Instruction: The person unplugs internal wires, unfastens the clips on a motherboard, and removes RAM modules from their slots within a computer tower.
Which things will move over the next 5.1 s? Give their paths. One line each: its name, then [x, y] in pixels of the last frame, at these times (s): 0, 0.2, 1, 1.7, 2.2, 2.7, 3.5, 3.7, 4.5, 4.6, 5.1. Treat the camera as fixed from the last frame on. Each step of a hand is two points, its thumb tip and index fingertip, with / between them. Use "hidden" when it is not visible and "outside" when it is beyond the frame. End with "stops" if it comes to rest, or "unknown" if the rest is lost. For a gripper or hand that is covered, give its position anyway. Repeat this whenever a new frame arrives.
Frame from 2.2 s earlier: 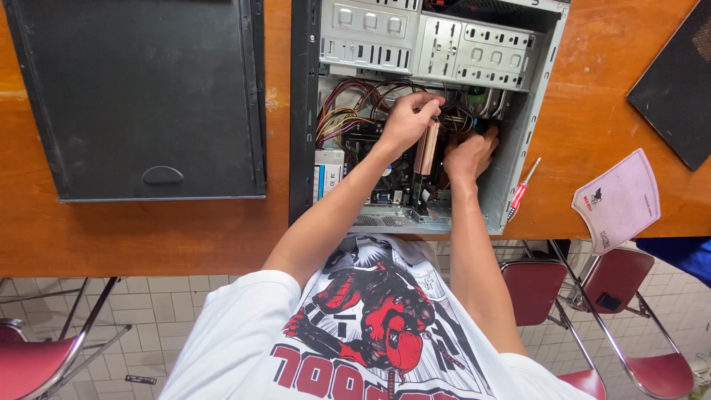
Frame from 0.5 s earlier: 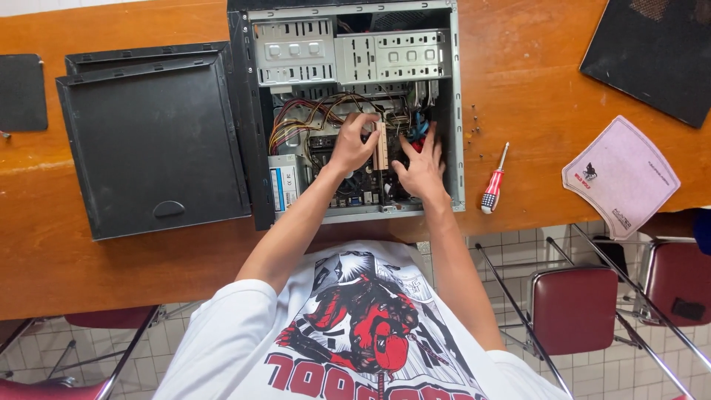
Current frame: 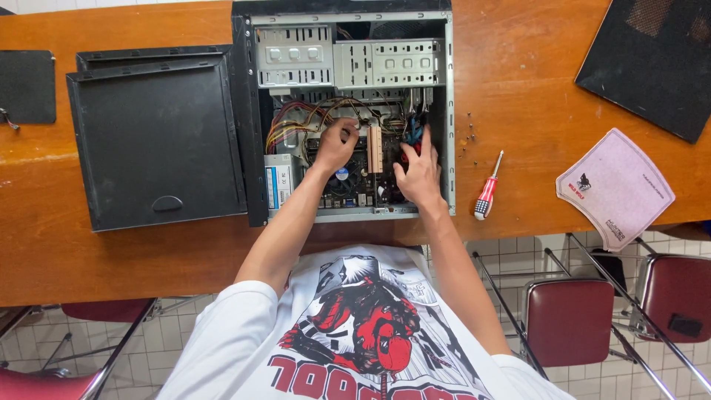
thin wires with small connector: [361, 120] [363, 123] hidden hidden hidden hidden [393, 123] [395, 128] [404, 130] stops
left hand: [354, 130]/[356, 122] [354, 127]/[359, 122] [365, 121]/[351, 108] [396, 138]/[368, 114] [391, 133]/[375, 125] [387, 134]/[377, 124] [391, 123]/[390, 115] [391, 125]/[395, 120] [399, 141]/[400, 125] stops
right hand: [395, 165]/[400, 146] [395, 166]/[399, 144] [396, 165]/[394, 157] [393, 170]/[390, 167] [391, 135]/[391, 130] [358, 107]/[373, 126] [397, 148]/[392, 139] [395, 147]/[392, 137] [398, 133]/[400, 133] [401, 136]/[402, 135] [406, 132]/[406, 133]

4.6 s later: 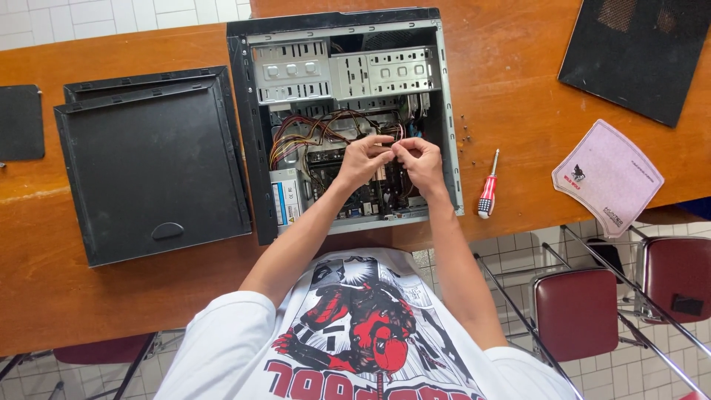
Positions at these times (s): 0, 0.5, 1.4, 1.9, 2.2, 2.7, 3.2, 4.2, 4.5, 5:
thin wires with small connector: [397, 141] [399, 141] [414, 136] [405, 134] [404, 136] stops
right hand: [393, 146]/[394, 145] [397, 141]/[397, 142] [414, 146]/[417, 149] [409, 149]/[412, 150] [410, 151]/[414, 151] [408, 153]/[413, 153] stops

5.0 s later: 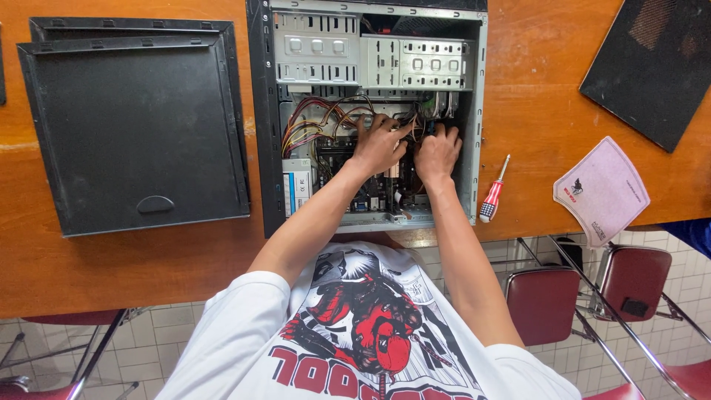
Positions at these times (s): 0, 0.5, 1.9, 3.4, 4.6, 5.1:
thin wires with small connector: [419, 126] [418, 124] [396, 111] [404, 112] [385, 104] [385, 104]
left hand: [403, 140]/[411, 125] [404, 142]/[412, 125] [401, 110]/[402, 108] [414, 126]/[401, 108] outside [494, 353]/[505, 304]
right hand: [421, 145]/[426, 144] [424, 148]/[424, 146] [440, 174]/[440, 171] [440, 179]/[440, 179] [420, 164]/[421, 163] [429, 173]/[427, 170]

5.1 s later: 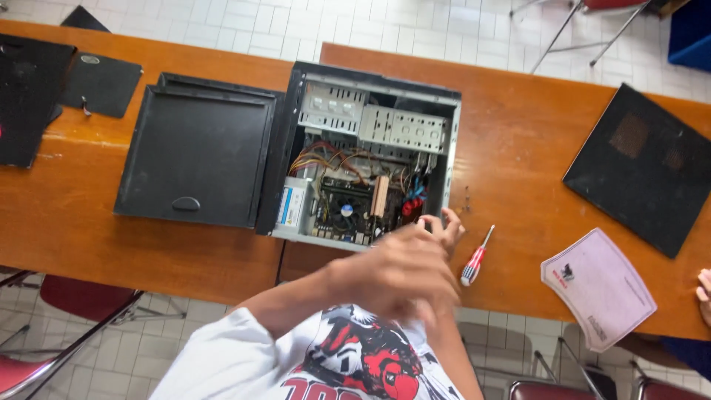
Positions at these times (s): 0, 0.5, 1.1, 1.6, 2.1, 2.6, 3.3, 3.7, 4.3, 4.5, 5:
red and white handled screwdriver: [477, 258] [477, 258] [477, 258] [477, 258] [477, 258] [477, 258] [477, 258] [477, 258] [477, 258] [485, 241] [479, 256]
left hand: [432, 331]/[453, 304] [325, 209]/[321, 176] [319, 212]/[315, 182] [319, 210]/[317, 183] [318, 212]/[315, 191] [319, 212]/[315, 199] [322, 208]/[317, 198] [321, 207]/[318, 195] [326, 199]/[321, 186] [372, 224]/[367, 215] [375, 235]/[368, 230]
right hand: [424, 225]/[423, 223] [401, 226]/[406, 212] [392, 227]/[410, 203] [396, 222]/[409, 210] [400, 223]/[408, 216] [425, 221]/[447, 206] [426, 217]/[446, 203] [437, 220]/[449, 207] [441, 220]/[450, 203] [472, 224]/[463, 221] [459, 261]/[471, 254]

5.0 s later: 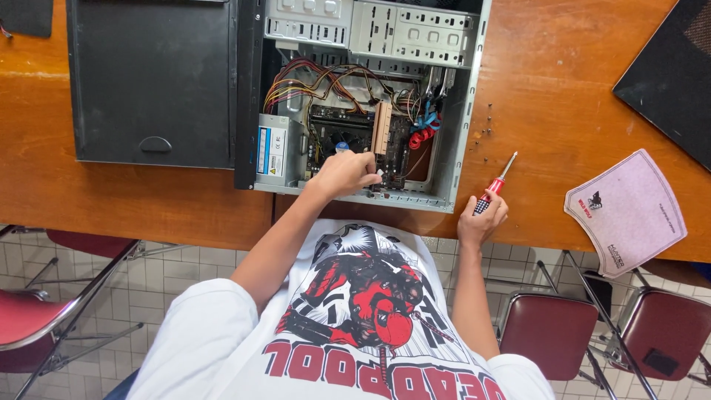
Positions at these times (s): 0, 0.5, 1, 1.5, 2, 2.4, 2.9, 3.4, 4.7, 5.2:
red and white handled screwdriver: [494, 186] [517, 179] [487, 202] [405, 229] [399, 227] [386, 216] [384, 206] hidden hidden hidden
left hand: [378, 180]/[370, 175] [366, 209]/[367, 193] [364, 213]/[368, 196] [365, 219]/[370, 199] [366, 218]/[371, 199] [368, 218]/[372, 198] [371, 215]/[370, 199] [373, 210]/[374, 197] [369, 207]/[367, 198] [370, 209]/[366, 197]
right hand: [472, 198]/[486, 190] [499, 192]/[524, 193] [465, 200]/[492, 185] [391, 213]/[398, 199] [383, 217]/[388, 199] [375, 212]/[380, 198] [374, 220]/[376, 213] [365, 210]/[366, 203] [355, 206]/[378, 190] [360, 209]/[372, 198]

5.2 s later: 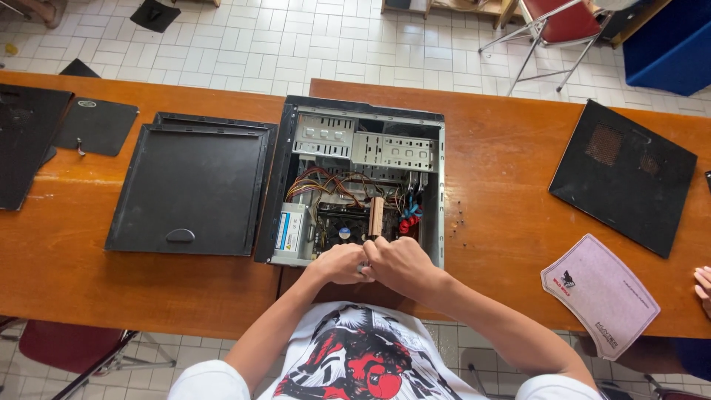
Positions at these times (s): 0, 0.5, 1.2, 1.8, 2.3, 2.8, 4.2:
red and white handled screwdriver: hidden hidden [352, 202] [320, 194] [319, 193] hidden hidden
left hand: [372, 277]/[367, 269] [371, 279]/[371, 272] [299, 220]/[293, 197] [298, 214]/[295, 196] stops
right hand: [366, 267]/[376, 256] [370, 274]/[378, 259] [348, 208]/[355, 187] [321, 199]/[318, 182] [320, 198]/[317, 181] [310, 197]/[317, 180] [312, 194]/[318, 174]

